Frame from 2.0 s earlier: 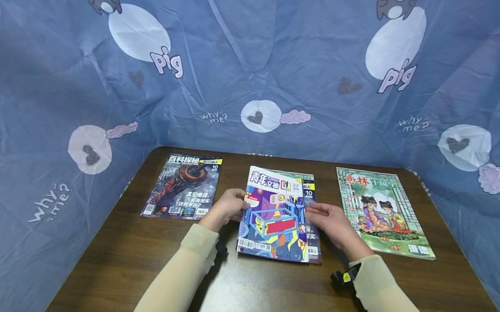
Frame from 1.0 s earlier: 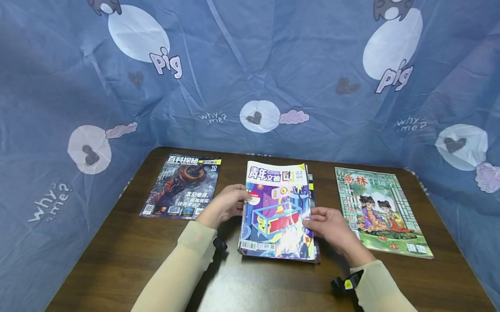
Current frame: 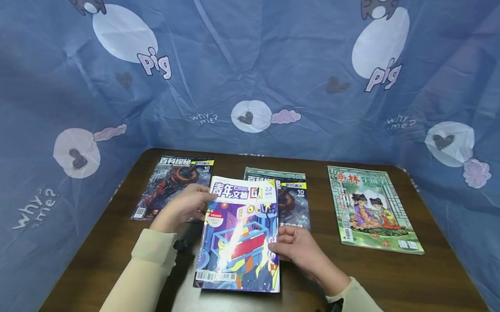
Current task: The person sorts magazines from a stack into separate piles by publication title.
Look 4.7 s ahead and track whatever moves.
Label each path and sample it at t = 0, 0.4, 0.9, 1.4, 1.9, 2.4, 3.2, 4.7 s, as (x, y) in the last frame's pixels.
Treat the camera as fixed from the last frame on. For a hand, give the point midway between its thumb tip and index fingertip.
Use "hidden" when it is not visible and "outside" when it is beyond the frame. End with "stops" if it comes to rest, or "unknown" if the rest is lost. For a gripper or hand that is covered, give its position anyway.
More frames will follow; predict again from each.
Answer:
purple cartoon-cover magazine: (240, 232) (218, 251) (195, 260) (183, 269) (177, 274) stops
left hand: (218, 195) (201, 207) (182, 218) (168, 229) (163, 239) (162, 240) (161, 236) (222, 198)
right hand: (266, 236) (245, 255) (226, 267) (213, 277) (206, 288) (205, 288) (210, 282) (248, 222)

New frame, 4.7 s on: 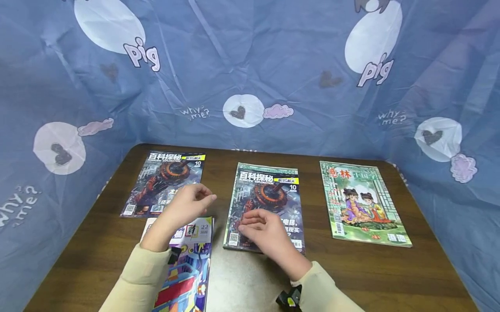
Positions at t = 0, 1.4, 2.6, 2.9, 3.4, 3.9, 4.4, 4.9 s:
left hand: (213, 194) (232, 193) stops
right hand: (240, 218) (298, 196) (299, 198) (299, 198) (296, 201) (296, 205) (298, 203) (295, 206)

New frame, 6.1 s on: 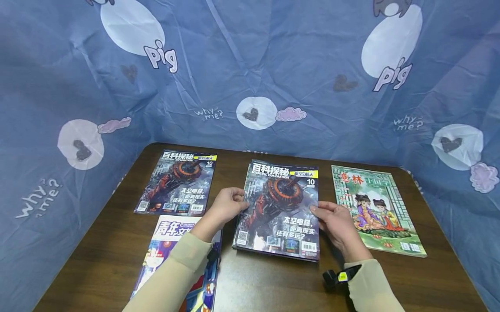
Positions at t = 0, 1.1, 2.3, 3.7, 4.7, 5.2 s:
dark space-cover magazine: (279, 208) (264, 204) (236, 194) (204, 180) (191, 177) (186, 179)
left hand: (245, 197) (231, 191) (204, 185) (177, 174) (166, 173) (161, 175)
right hand: (306, 203) (292, 194) (264, 187) (232, 174) (218, 174) (213, 175)

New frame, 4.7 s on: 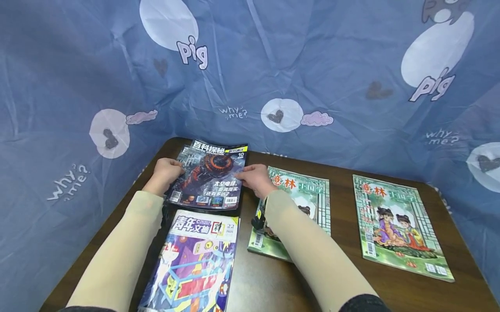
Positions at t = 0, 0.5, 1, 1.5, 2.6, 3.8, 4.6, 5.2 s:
left hand: (184, 168) (180, 170) (180, 172) (176, 175) (214, 159) (254, 179) (257, 187) (256, 192)
right hand: (237, 173) (231, 174) (231, 175) (232, 177) (253, 164) (319, 182) (325, 192) (330, 202)

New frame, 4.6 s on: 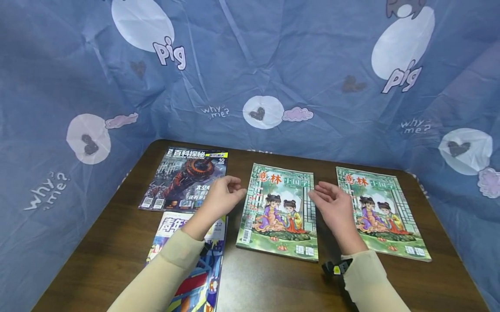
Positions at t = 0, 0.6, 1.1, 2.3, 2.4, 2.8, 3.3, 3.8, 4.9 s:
green magazine with two illustrated girls: (279, 210) (279, 210) (279, 210) (279, 210) (279, 210) (280, 210) (281, 208) (281, 208) (291, 199)
left hand: (241, 185) (240, 189) (243, 190) (249, 193) (249, 192) (250, 193) (252, 189) (252, 193) (258, 181)
right hand: (308, 185) (313, 195) (315, 196) (309, 202) (308, 203) (307, 203) (308, 202) (307, 203) (316, 201)

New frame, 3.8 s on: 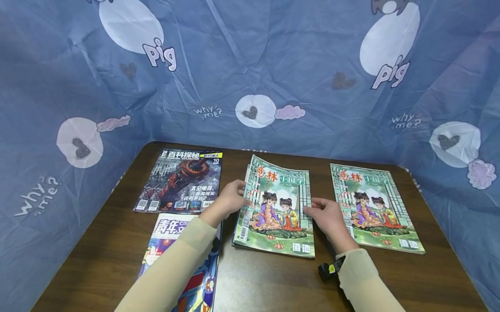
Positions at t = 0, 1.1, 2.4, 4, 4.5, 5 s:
green magazine with two illustrated girls: (277, 206) (286, 197) (365, 205) (379, 209) stops
left hand: (247, 192) (253, 180) (323, 189) (332, 202) (335, 205) (332, 203)
right hand: (302, 200) (310, 198) (380, 206) (396, 206) (395, 207) (400, 205)

